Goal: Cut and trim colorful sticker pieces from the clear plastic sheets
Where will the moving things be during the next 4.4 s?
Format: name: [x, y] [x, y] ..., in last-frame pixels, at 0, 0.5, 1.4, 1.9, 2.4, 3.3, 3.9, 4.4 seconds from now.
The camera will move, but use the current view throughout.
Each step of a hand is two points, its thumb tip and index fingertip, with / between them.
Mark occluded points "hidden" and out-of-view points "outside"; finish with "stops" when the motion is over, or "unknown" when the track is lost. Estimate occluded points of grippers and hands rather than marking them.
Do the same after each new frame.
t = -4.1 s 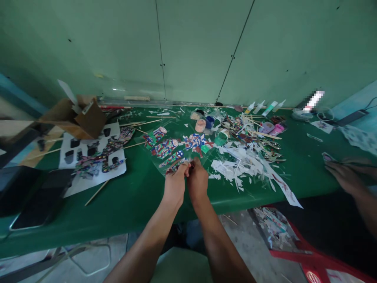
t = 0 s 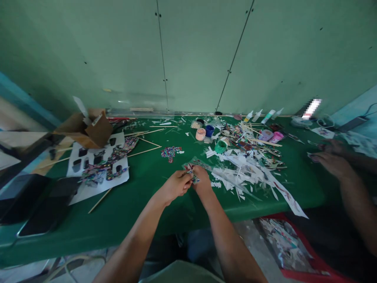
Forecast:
clear plastic sheet of colorful stickers: [197, 167] [197, 166] [206, 176] [211, 178] [215, 201] [313, 146] [164, 147] [170, 151]
small colorful sticker strip: [190, 174] [186, 179] [178, 179] [180, 185] [154, 174] [154, 179] [146, 178] [144, 177]
left hand: [193, 175]/[188, 182] [187, 174]/[183, 182] [182, 165]/[180, 173] [181, 169]/[179, 179] [152, 163]/[154, 163] [153, 169]/[151, 166] [143, 169]/[139, 165] [140, 166]/[139, 165]

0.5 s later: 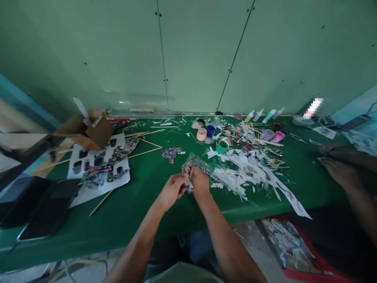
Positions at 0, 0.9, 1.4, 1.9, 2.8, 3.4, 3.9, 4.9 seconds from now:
clear plastic sheet of colorful stickers: [199, 167] [207, 177] [212, 179] [217, 201] [316, 145] [165, 148] [171, 152] [171, 152]
small colorful sticker strip: [187, 179] [180, 180] [182, 186] [155, 174] [155, 179] [147, 178] [145, 178] [189, 153]
left hand: [189, 174]/[185, 183] [184, 165]/[182, 173] [182, 170]/[181, 180] [153, 164]/[155, 163] [154, 170]/[153, 167] [144, 170]/[140, 166] [141, 167]/[140, 166] [191, 144]/[190, 151]

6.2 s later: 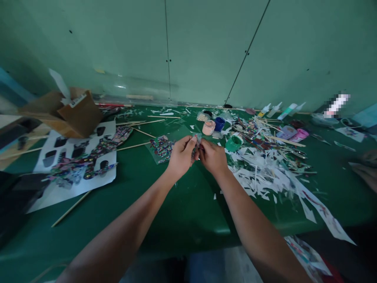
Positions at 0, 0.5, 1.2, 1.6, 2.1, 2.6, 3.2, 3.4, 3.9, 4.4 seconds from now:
left hand: [197, 137]/[197, 149] [197, 139]/[197, 149] [198, 141]/[199, 150] [195, 136]/[196, 146] [191, 134]/[194, 140] [195, 139]/[197, 141] [195, 138]/[196, 142] [198, 140]/[199, 144] [194, 138]/[196, 140] [191, 138]/[192, 148]
right hand: [200, 146]/[196, 146] [202, 143]/[200, 144] [206, 141]/[203, 141] [210, 137]/[206, 137] [202, 141]/[198, 140] [202, 144]/[199, 143] [220, 136]/[220, 141] [220, 137]/[220, 141] [204, 141]/[209, 147] [213, 137]/[210, 141]

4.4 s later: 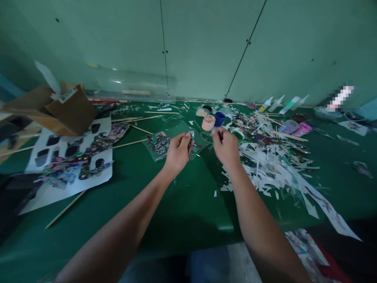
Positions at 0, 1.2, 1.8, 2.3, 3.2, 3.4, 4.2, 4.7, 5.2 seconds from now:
small colorful sticker strip: [191, 143] [197, 144] [200, 148] [191, 141] [190, 130] [184, 129] [190, 132] [185, 131] [183, 132]
left hand: [190, 134]/[191, 144] [195, 136]/[195, 147] [201, 139]/[202, 149] [198, 143]/[198, 144] [202, 139]/[199, 151] [197, 136]/[198, 145] stops
right hand: [213, 132]/[210, 136] [200, 140]/[198, 139] [210, 134]/[206, 137] [206, 133]/[209, 142] [202, 140]/[205, 147] [206, 143]/[200, 143] [205, 142]/[201, 144] [203, 145]/[198, 146] [201, 144]/[197, 146]

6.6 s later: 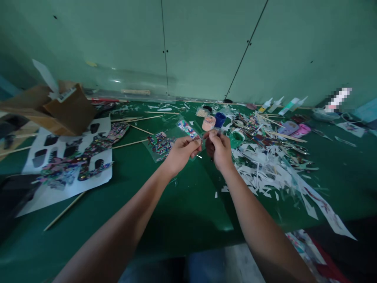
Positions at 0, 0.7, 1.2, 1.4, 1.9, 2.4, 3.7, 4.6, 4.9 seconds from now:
small colorful sticker strip: [189, 130] [197, 128] [189, 144] [188, 143] [193, 153] [193, 152] [191, 152] [188, 148] [187, 145]
left hand: [201, 140]/[199, 152] [193, 131]/[194, 144] [189, 128]/[196, 136] [190, 129]/[192, 133] [195, 133]/[191, 147] [196, 132]/[193, 149] [194, 132]/[190, 148] [187, 130]/[183, 144] [183, 127]/[179, 141]
right hand: [209, 133]/[205, 141] [202, 143]/[206, 150] [196, 144]/[197, 147] [192, 144]/[199, 148] [203, 136]/[203, 146] [200, 138]/[202, 150] [196, 143]/[197, 155] [192, 150]/[198, 160] [189, 155]/[193, 165]

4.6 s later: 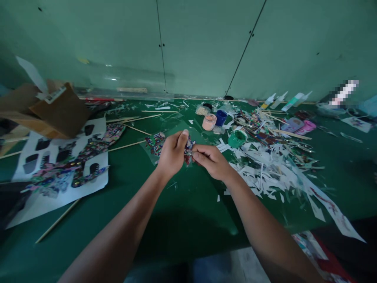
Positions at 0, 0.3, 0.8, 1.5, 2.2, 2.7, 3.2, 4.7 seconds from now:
small colorful sticker strip: [188, 151] [187, 147] [185, 144] [193, 136] [196, 137] [195, 137] [193, 136] [187, 132]
left hand: [187, 131]/[182, 146] [182, 128]/[179, 143] [182, 125]/[180, 138] [197, 135]/[194, 150] [199, 137]/[197, 153] [199, 136]/[195, 151] [196, 134]/[192, 150] [194, 131]/[188, 146]
right hand: [192, 153]/[199, 164] [189, 159]/[194, 169] [192, 145]/[199, 154] [202, 140]/[202, 155] [201, 143]/[203, 160] [200, 146]/[201, 161] [198, 146]/[200, 160] [204, 136]/[207, 147]

